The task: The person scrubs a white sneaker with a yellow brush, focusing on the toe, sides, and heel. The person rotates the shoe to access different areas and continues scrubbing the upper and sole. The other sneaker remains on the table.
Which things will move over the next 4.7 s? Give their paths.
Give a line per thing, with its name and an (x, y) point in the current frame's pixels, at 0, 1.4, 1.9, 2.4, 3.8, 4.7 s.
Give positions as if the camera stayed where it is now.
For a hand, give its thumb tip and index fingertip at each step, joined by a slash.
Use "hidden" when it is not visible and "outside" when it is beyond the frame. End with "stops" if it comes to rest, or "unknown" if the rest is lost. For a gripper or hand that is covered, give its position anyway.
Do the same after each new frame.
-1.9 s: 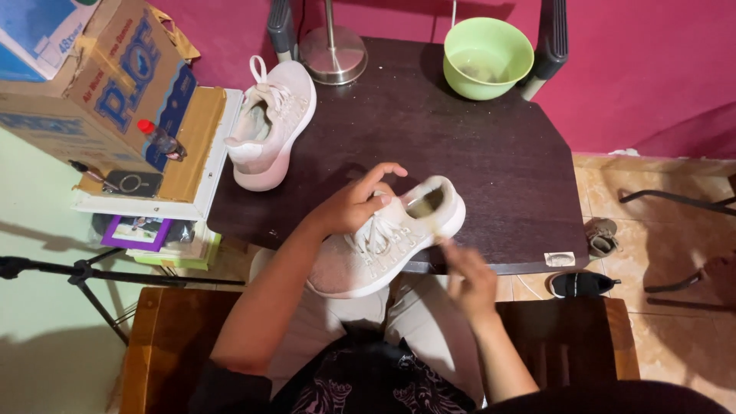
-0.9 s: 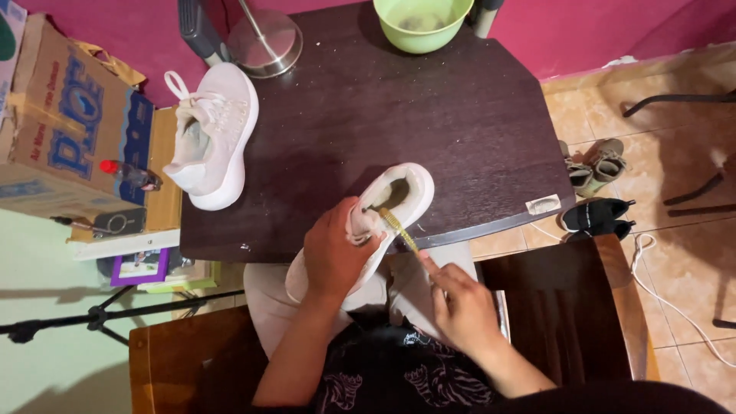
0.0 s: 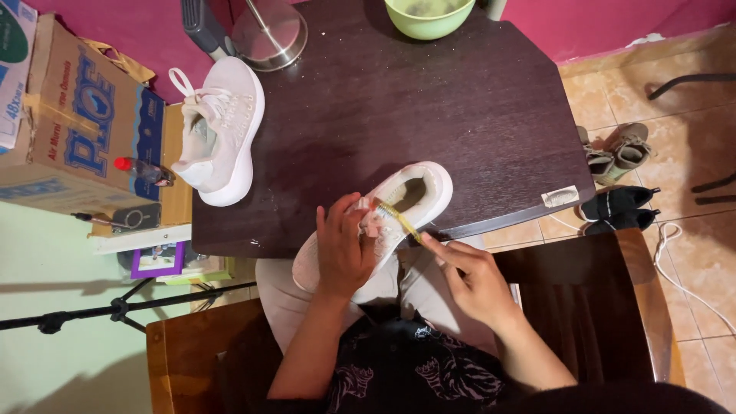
white sneaker: (375, 228) (378, 227) (376, 229) (376, 229) (349, 214) (364, 227)
yellow toothbrush: (414, 232) (428, 216) (441, 234) (460, 237) (431, 242) (469, 242)
left hand: (374, 227)/(366, 216) (376, 221)/(366, 206) (369, 230)/(366, 210) (367, 227)/(366, 211) (370, 227)/(378, 224) (398, 245)/(405, 247)
right hand: (441, 258)/(419, 239) (442, 251)/(424, 227) (479, 276)/(454, 245) (482, 272)/(480, 284) (473, 288)/(439, 255) (496, 284)/(468, 242)

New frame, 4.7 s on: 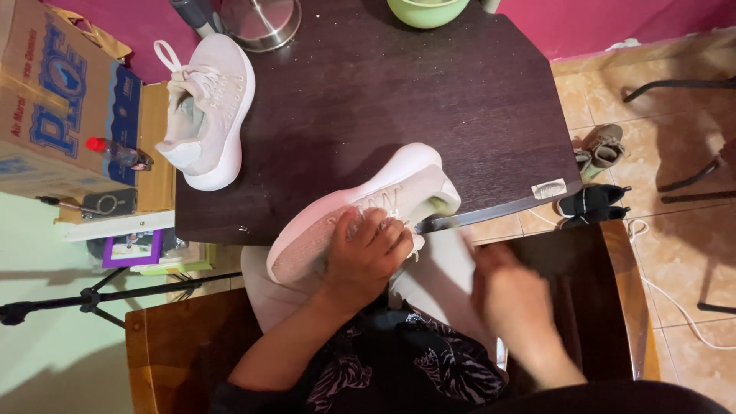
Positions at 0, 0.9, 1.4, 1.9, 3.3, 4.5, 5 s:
yellow toothbrush: (462, 232) (463, 223) (466, 218) (469, 224) (461, 233) (438, 240) (439, 235)
left hand: (396, 233)/(402, 235) (401, 236)/(407, 229) (408, 244)/(411, 235) (405, 240)/(409, 236) (397, 237)/(401, 235) (400, 240)/(405, 237) (401, 243)/(405, 240)
right hand: (488, 274)/(461, 233) (489, 266)/(471, 235) (486, 254)/(471, 229) (476, 254)/(480, 249) (472, 282)/(474, 274) (454, 286)/(449, 269) (466, 278)/(457, 263)

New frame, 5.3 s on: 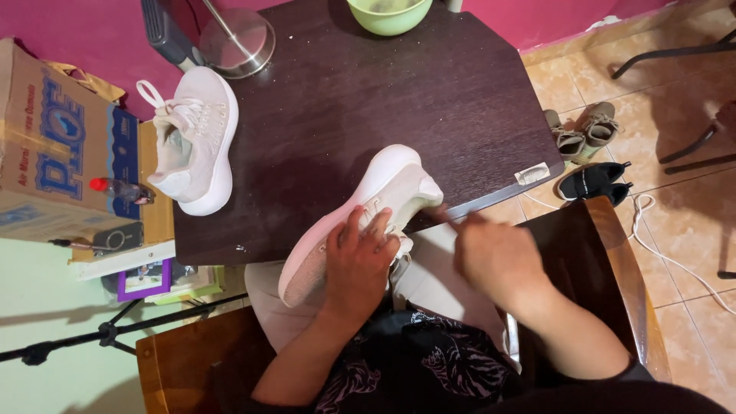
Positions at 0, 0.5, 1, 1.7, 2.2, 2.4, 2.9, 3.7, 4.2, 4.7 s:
yellow toothbrush: (449, 219) (442, 233) (444, 216) (419, 216) (417, 210) (411, 215) (438, 205) (405, 219) (402, 219) (410, 218)
left hand: (388, 246)/(393, 240) (376, 238)/(381, 229) (370, 247)/(384, 230) (365, 234)/(372, 206) (365, 227)/(366, 201) (367, 224)/(366, 201) stops
right hand: (470, 248)/(469, 240) (467, 269)/(473, 265) (468, 224)/(449, 220) (436, 199)/(432, 188) (434, 190)/(424, 198) (418, 210)/(409, 214) (473, 180)/(462, 181) (405, 209)/(405, 215) (410, 202)/(406, 211) (418, 206)/(405, 212)

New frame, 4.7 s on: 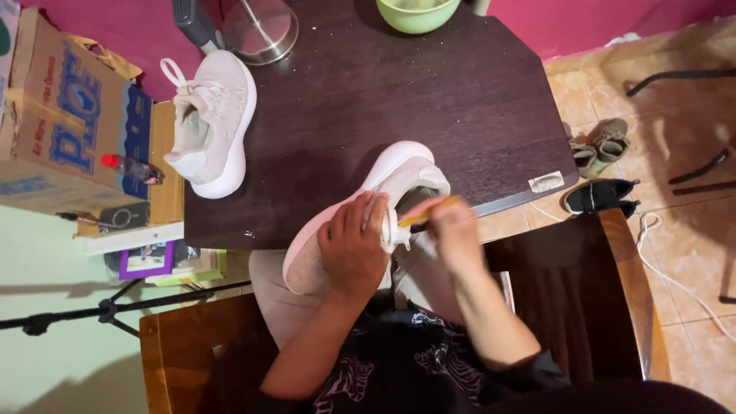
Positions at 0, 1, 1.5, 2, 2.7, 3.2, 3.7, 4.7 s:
yellow toothbrush: (423, 215) (451, 199) (462, 201) (454, 202) (460, 196) (454, 197) (463, 187) (473, 192)
left hand: (382, 215)/(384, 194) (383, 232)/(385, 192) (381, 214)/(387, 193) (382, 220)/(387, 194) (382, 215)/(387, 197) (384, 213)/(391, 200) (384, 216)/(391, 200) (378, 217)/(386, 192)
right hand: (432, 203)/(418, 208) (494, 174)/(468, 172) (517, 179)/(496, 175) (496, 173)/(470, 183) (508, 168)/(487, 178) (498, 174)/(478, 183) (515, 173)/(492, 180) (519, 196)/(514, 206)

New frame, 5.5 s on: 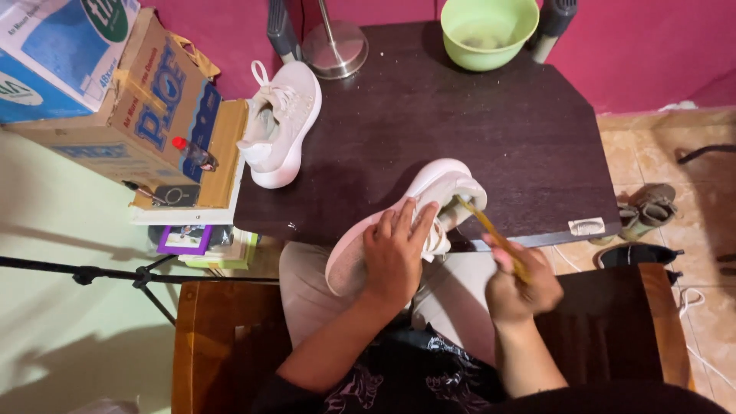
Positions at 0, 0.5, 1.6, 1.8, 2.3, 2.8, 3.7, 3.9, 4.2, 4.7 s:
yellow toothbrush: (495, 233) (495, 231) (505, 228) (511, 243) (514, 249) (534, 255) (474, 232) (472, 225) (463, 262) (454, 261)
right hand: (485, 247)/(503, 246) (488, 244)/(501, 241) (525, 228)/(531, 231) (539, 245)/(538, 255) (544, 254)/(538, 268) (564, 270)/(586, 278) (465, 269)/(466, 267) (479, 261)/(473, 262) (475, 310)/(464, 308) (457, 328)/(440, 309)

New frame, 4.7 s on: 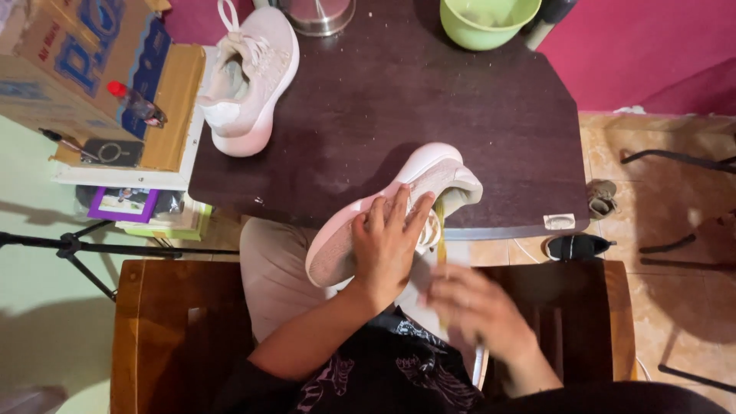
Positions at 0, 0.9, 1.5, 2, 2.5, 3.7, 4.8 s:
yellow toothbrush: (442, 253) (442, 265) (458, 229) (472, 238) (467, 249) (482, 255) (465, 248)
left hand: (403, 214)/(429, 194) (403, 216)/(427, 196) (408, 219)/(426, 193) (408, 224)/(431, 195) (407, 228)/(431, 198) (386, 223)/(416, 178) (388, 226)/(414, 175)
right hand: (440, 322)/(424, 303) (437, 338)/(431, 331) (479, 293)/(462, 283) (511, 302)/(482, 291) (528, 301)/(489, 296) (545, 302)/(525, 306) (525, 313)/(494, 315)

